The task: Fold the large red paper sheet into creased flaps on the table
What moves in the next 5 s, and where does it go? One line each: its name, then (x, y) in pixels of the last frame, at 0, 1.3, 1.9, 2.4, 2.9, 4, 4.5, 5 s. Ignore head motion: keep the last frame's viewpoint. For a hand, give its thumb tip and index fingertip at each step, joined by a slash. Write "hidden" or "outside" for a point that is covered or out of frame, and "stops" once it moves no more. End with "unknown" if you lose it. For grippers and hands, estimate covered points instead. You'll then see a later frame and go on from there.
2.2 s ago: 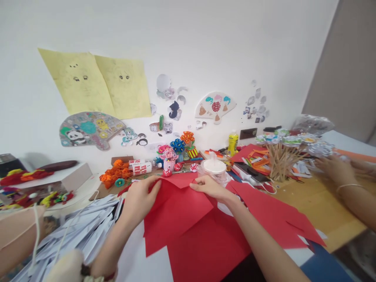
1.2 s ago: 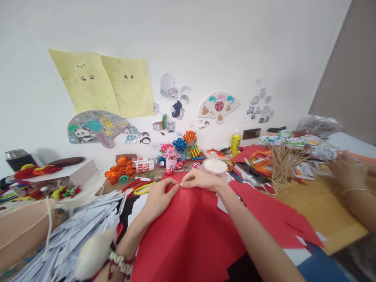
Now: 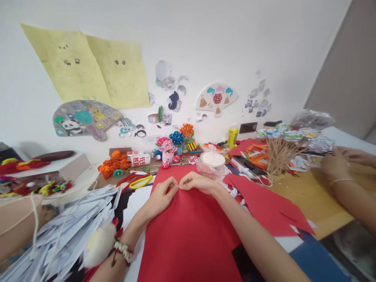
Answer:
large red paper sheet: (183, 229) (181, 221) (181, 217) (180, 215) (182, 207) (173, 197) (171, 197) (169, 197)
left hand: (179, 186)/(177, 194) (162, 190)/(161, 189) (162, 192)/(157, 193) (157, 193)/(149, 194) (161, 191)/(153, 199) (165, 200)/(154, 209) (167, 203)/(153, 213) (159, 205)/(144, 211)
right hand: (180, 191)/(182, 194) (183, 185)/(181, 178) (184, 186)/(181, 174) (186, 172)/(184, 168) (183, 186)/(179, 178) (184, 188)/(181, 178) (186, 185)/(180, 179) (187, 185)/(181, 179)

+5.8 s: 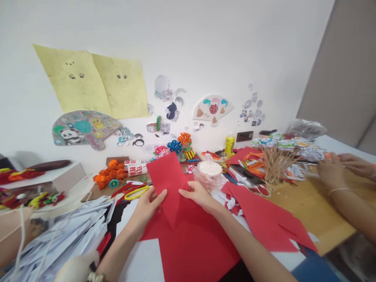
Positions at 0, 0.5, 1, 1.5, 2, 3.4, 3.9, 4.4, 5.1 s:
large red paper sheet: (169, 186) (170, 194) (175, 190) (173, 197) (170, 199) (169, 201) (170, 199) (172, 199) (169, 198)
left hand: (169, 191)/(167, 194) (157, 189)/(159, 187) (154, 201)/(171, 184) (170, 194)/(165, 181) (168, 193)/(163, 189) (168, 194)/(162, 190) (168, 193)/(166, 188) (162, 194)/(163, 194) (159, 193)/(157, 194)
right hand: (179, 192)/(176, 192) (179, 194)/(176, 190) (189, 177)/(181, 173) (180, 190)/(179, 172) (182, 184)/(184, 184) (183, 183)/(184, 189) (183, 183)/(184, 188) (183, 184)/(185, 189) (181, 186)/(182, 190)

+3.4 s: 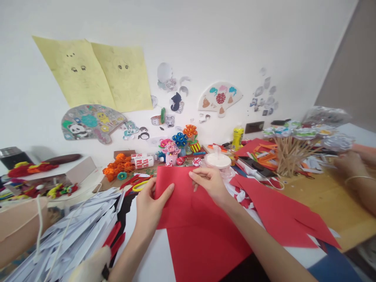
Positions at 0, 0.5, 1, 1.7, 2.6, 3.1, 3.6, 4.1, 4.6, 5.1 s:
large red paper sheet: (175, 192) (177, 190) (178, 190) (175, 190) (174, 194) (176, 193) (177, 190) (176, 184) (176, 181) (183, 210)
left hand: (174, 185)/(168, 181) (175, 185)/(172, 180) (168, 185)/(169, 185) (165, 184)/(163, 185) (160, 177)/(163, 183) (164, 181)/(161, 194) (167, 184)/(161, 198) (169, 189)/(163, 197) (164, 184)/(160, 190) (170, 198)/(166, 209)
right hand: (190, 174)/(190, 180) (190, 174)/(190, 179) (189, 175)/(191, 181) (188, 178)/(189, 182) (186, 180)/(187, 185) (187, 178)/(189, 184) (189, 176)/(189, 181) (191, 172)/(191, 177) (193, 172)/(192, 178) (184, 186)/(183, 191)

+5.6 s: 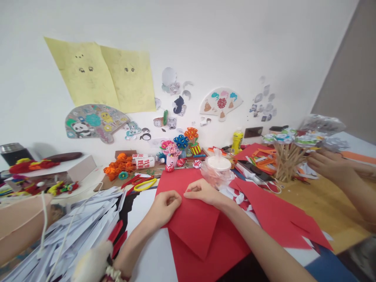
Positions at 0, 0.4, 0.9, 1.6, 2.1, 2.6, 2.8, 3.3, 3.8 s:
large red paper sheet: (193, 222) (194, 225) (194, 205) (180, 228) (180, 228) (164, 195) (175, 199) (181, 192) (180, 189)
left hand: (183, 199)/(181, 207) (182, 199)/(178, 206) (165, 190)/(165, 199) (184, 198)/(181, 207) (183, 198)/(181, 206) (157, 177)/(156, 178) (168, 180)/(168, 183) (176, 192)/(175, 174) (163, 179)/(164, 173)
right hand: (184, 195)/(187, 199) (183, 196)/(187, 200) (191, 181)/(194, 186) (183, 203)/(188, 210) (188, 203)/(192, 208) (186, 186)/(185, 195) (185, 190)/(195, 195) (188, 181)/(201, 187) (190, 185)/(191, 188)

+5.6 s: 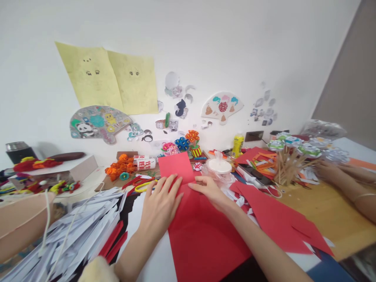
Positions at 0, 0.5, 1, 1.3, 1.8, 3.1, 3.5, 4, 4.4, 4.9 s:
large red paper sheet: (180, 182) (184, 199) (184, 210) (188, 218) (189, 220) (191, 208) (186, 208) (191, 225) (187, 230) (163, 199)
left hand: (180, 193)/(183, 180) (180, 193)/(181, 190) (181, 191)/(182, 196) (185, 194)/(184, 204) (180, 198)/(169, 211) (171, 201)/(168, 212) (178, 190)/(174, 201) (189, 197)/(183, 208) (186, 196)/(182, 208) (159, 179)/(159, 184)
right hand: (189, 186)/(188, 186) (189, 187)/(190, 180) (188, 187)/(188, 188) (186, 192)/(186, 195) (188, 192)/(195, 197) (195, 183)/(203, 188) (189, 189)/(192, 193) (190, 198)/(193, 205) (195, 204)/(198, 208) (194, 196)/(198, 204)

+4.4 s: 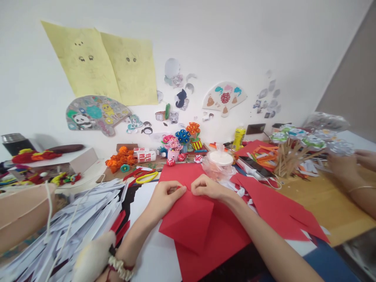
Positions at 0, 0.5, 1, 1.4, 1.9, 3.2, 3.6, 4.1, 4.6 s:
large red paper sheet: (188, 219) (163, 190) (179, 188) (191, 193) (177, 187) (188, 213) (186, 202) (180, 196) (177, 192)
left hand: (187, 188)/(182, 199) (160, 171)/(159, 176) (164, 170)/(166, 185) (184, 198)/(191, 177) (172, 178)/(173, 179) (185, 186)/(185, 192) (172, 193)/(169, 197) (172, 194)/(166, 201) (163, 190)/(157, 195)
right hand: (195, 195)/(199, 198) (194, 187)/(199, 195) (189, 181)/(198, 185) (193, 173)/(204, 180) (189, 184)/(190, 179) (187, 188)/(189, 196) (190, 187)/(191, 190) (191, 185)/(189, 171) (191, 183)/(184, 177)

